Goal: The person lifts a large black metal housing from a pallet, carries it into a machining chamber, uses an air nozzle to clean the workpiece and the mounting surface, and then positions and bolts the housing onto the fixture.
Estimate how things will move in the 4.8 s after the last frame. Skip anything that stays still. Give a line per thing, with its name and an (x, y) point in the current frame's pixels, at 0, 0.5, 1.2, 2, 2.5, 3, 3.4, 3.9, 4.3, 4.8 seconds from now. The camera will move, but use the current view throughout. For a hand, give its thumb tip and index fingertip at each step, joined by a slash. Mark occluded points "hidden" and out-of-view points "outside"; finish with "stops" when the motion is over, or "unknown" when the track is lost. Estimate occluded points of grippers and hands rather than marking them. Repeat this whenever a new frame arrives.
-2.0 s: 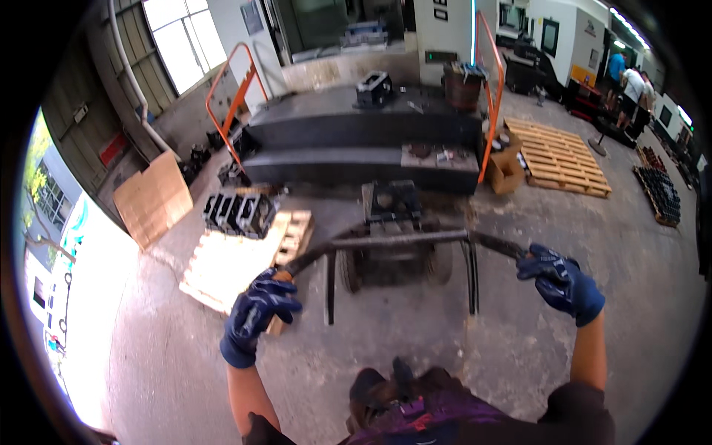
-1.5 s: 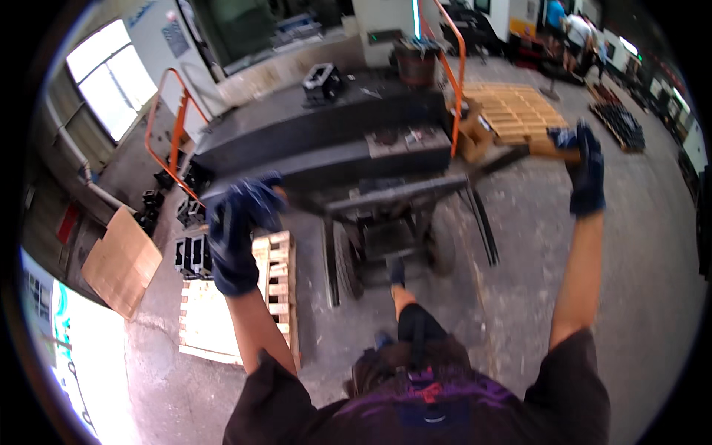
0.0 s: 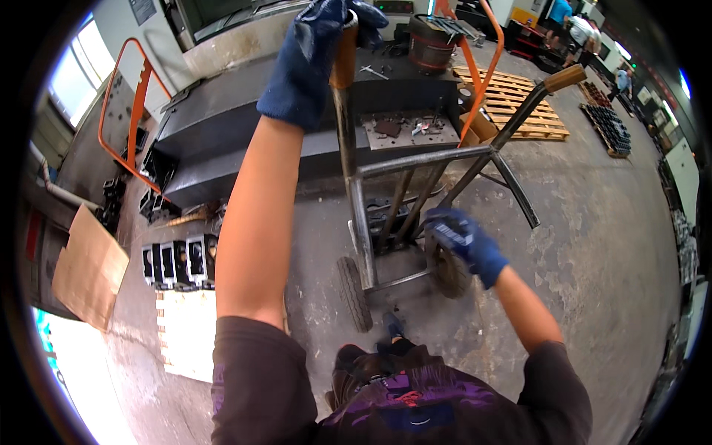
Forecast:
two-wheeled steel hand truck: (414, 200) (376, 308) stops
large black metal housing: (389, 220) (389, 220) (389, 220) (389, 220) (389, 220) (389, 221) (390, 220) (394, 218) (396, 202) (377, 162)
left hand: (344, 1)/(374, 10) (211, 169)/(227, 155) (289, 114)/(304, 116) (375, 128)/(372, 142) (392, 178)/(388, 187) (410, 204)/(404, 212) (409, 203)/(406, 212) (406, 204)/(404, 210) (401, 192)/(400, 196) (367, 143)/(368, 152)
right hand: (439, 232)/(433, 215) (276, 238)/(286, 230) (264, 170)/(270, 174) (334, 229)/(325, 226) (347, 228)/(340, 229) (354, 225)/(354, 229) (350, 226)/(351, 230) (360, 228)/(359, 231) (367, 221)/(366, 223) (362, 186)/(363, 192)

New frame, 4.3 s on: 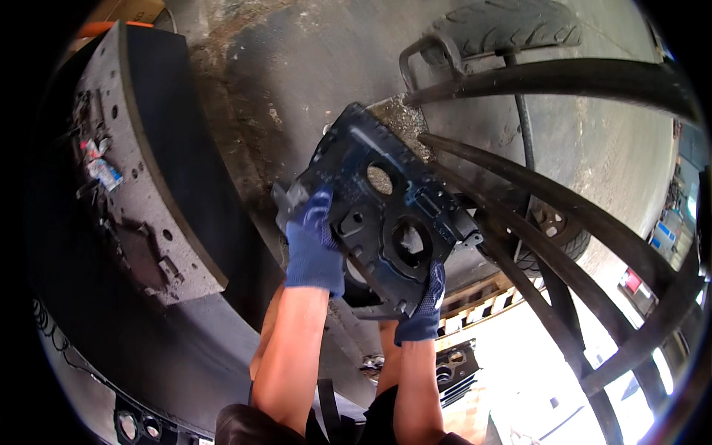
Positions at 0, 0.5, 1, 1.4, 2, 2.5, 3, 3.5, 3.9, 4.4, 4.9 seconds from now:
large black metal housing: (378, 211) (378, 409) outside outside outside hidden hidden hidden hidden outside outside
left hand: (324, 190)/(330, 180) (277, 412)/(290, 385) outside outside outside outside outside unknown
right hand: (434, 265)/(424, 254) (448, 394)/(442, 367) outside outside outside unknown

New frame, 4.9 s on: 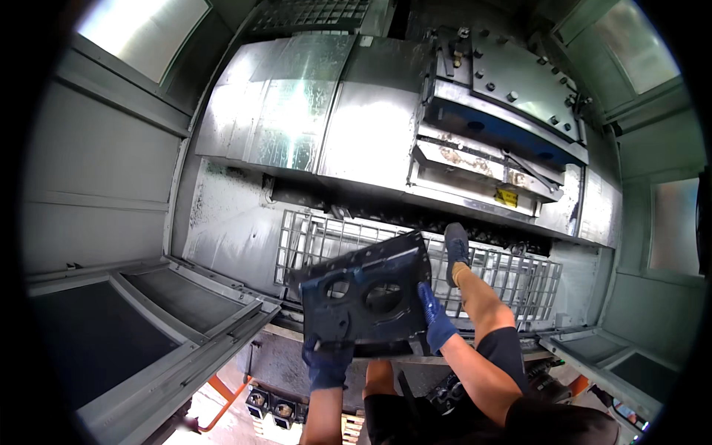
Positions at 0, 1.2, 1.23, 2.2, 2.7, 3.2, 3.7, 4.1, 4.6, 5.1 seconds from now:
green air gun with long nozzle: (489, 366) (489, 366) (489, 366) (489, 366) (489, 366) (489, 366) (484, 363) (480, 368) (526, 435) outside
left hand: (321, 333)/(329, 317) (310, 298)/(325, 295) (311, 300)/(325, 296) (301, 308)/(311, 304) (252, 318)/(265, 316) (460, 368)/(460, 359) (478, 358)/(485, 347) (471, 358)/(479, 346) (483, 396)/(492, 376) outside
right hand: (421, 294)/(418, 285) (411, 317)/(411, 310) (410, 321)/(411, 312) (415, 334)/(410, 328) outside (473, 425)/(479, 419) (486, 368)/(489, 362) (485, 372)/(484, 373) (512, 440)/(519, 431) outside

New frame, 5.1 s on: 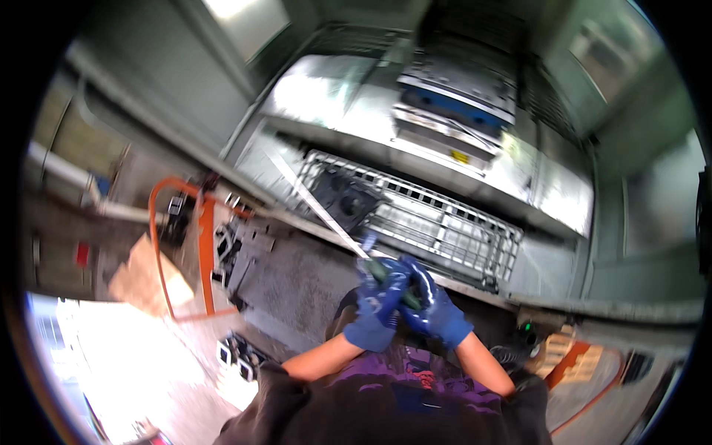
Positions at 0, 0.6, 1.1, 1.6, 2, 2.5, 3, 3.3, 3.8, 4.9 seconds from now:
large black metal housing: (345, 200) (345, 200) (345, 200) (345, 200) (345, 200) (356, 198) (349, 210) (347, 210) (344, 220) (347, 211)
green air gun with long nozzle: (380, 273) (472, 264) (435, 227) (457, 213) (447, 212) (456, 210) (460, 199) (449, 194) (439, 196) (427, 190)
left hand: (402, 283)/(396, 267) (399, 243)/(395, 243) (323, 318)/(328, 324) (318, 259)/(318, 262) (317, 194)/(321, 201) (377, 207)/(368, 206) (361, 214)/(358, 213) (351, 210)/(347, 208) (356, 221)/(350, 222) (357, 214)/(355, 212)
right hand: (397, 304)/(406, 262) (474, 277)/(473, 268) (440, 235)/(444, 232) (458, 221)/(467, 224) (449, 210)/(454, 212) (462, 227)/(469, 233) (467, 215)/(472, 220) (455, 207)/(460, 212) (446, 210)/(451, 215) (437, 199)/(439, 202)

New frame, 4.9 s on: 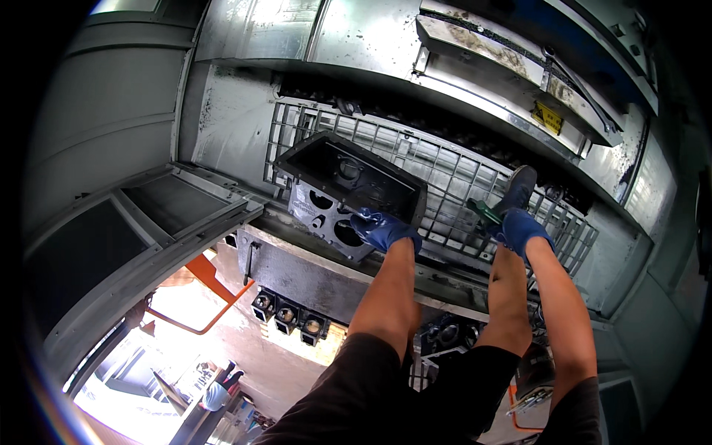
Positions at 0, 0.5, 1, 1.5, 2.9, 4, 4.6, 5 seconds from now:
green air gun with long nozzle: (485, 212) (415, 167) (414, 187) (414, 201) (542, 318) (507, 282) (385, 195) (417, 198)
left hand: (361, 223)/(357, 212) (367, 213)/(367, 204) (361, 218)/(357, 207) (362, 210)/(363, 197) (352, 240)/(361, 237) (360, 315)/(365, 316) (418, 314)/(421, 325) (355, 319)/(367, 325)
right hand: (499, 225)/(501, 228) (422, 188)/(439, 189) (441, 204)/(449, 199) (448, 211)/(447, 207) (549, 341)/(556, 332) (517, 302)/(524, 296) (417, 205)/(421, 206) (446, 202)/(442, 224)

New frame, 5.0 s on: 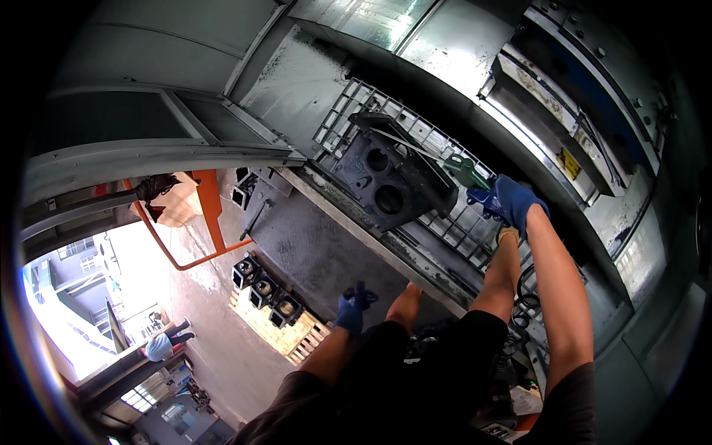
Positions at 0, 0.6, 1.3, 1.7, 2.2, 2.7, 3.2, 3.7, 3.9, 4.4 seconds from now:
green air gun with long nozzle: (465, 172) (496, 204) (514, 246) (529, 268) (529, 287) (530, 279) (555, 222) (516, 233) (508, 228) (514, 231)
left hand: (361, 284)/(370, 295) (361, 288)/(369, 298) (360, 285)/(367, 294) (360, 283)/(366, 292) (362, 281)/(366, 290) (360, 282)/(365, 291) (370, 279)/(375, 291) (392, 261)/(397, 265) (388, 266)/(395, 271) (365, 278)/(373, 284)
right hand: (487, 181)/(479, 199) (501, 222)/(511, 233) (521, 268)/(527, 269) (534, 291)/(537, 295) (536, 311)/(540, 306) (534, 300)/(536, 301) (564, 247)/(574, 256) (521, 253)/(527, 256) (512, 245)/(518, 250) (518, 251)/(524, 257)

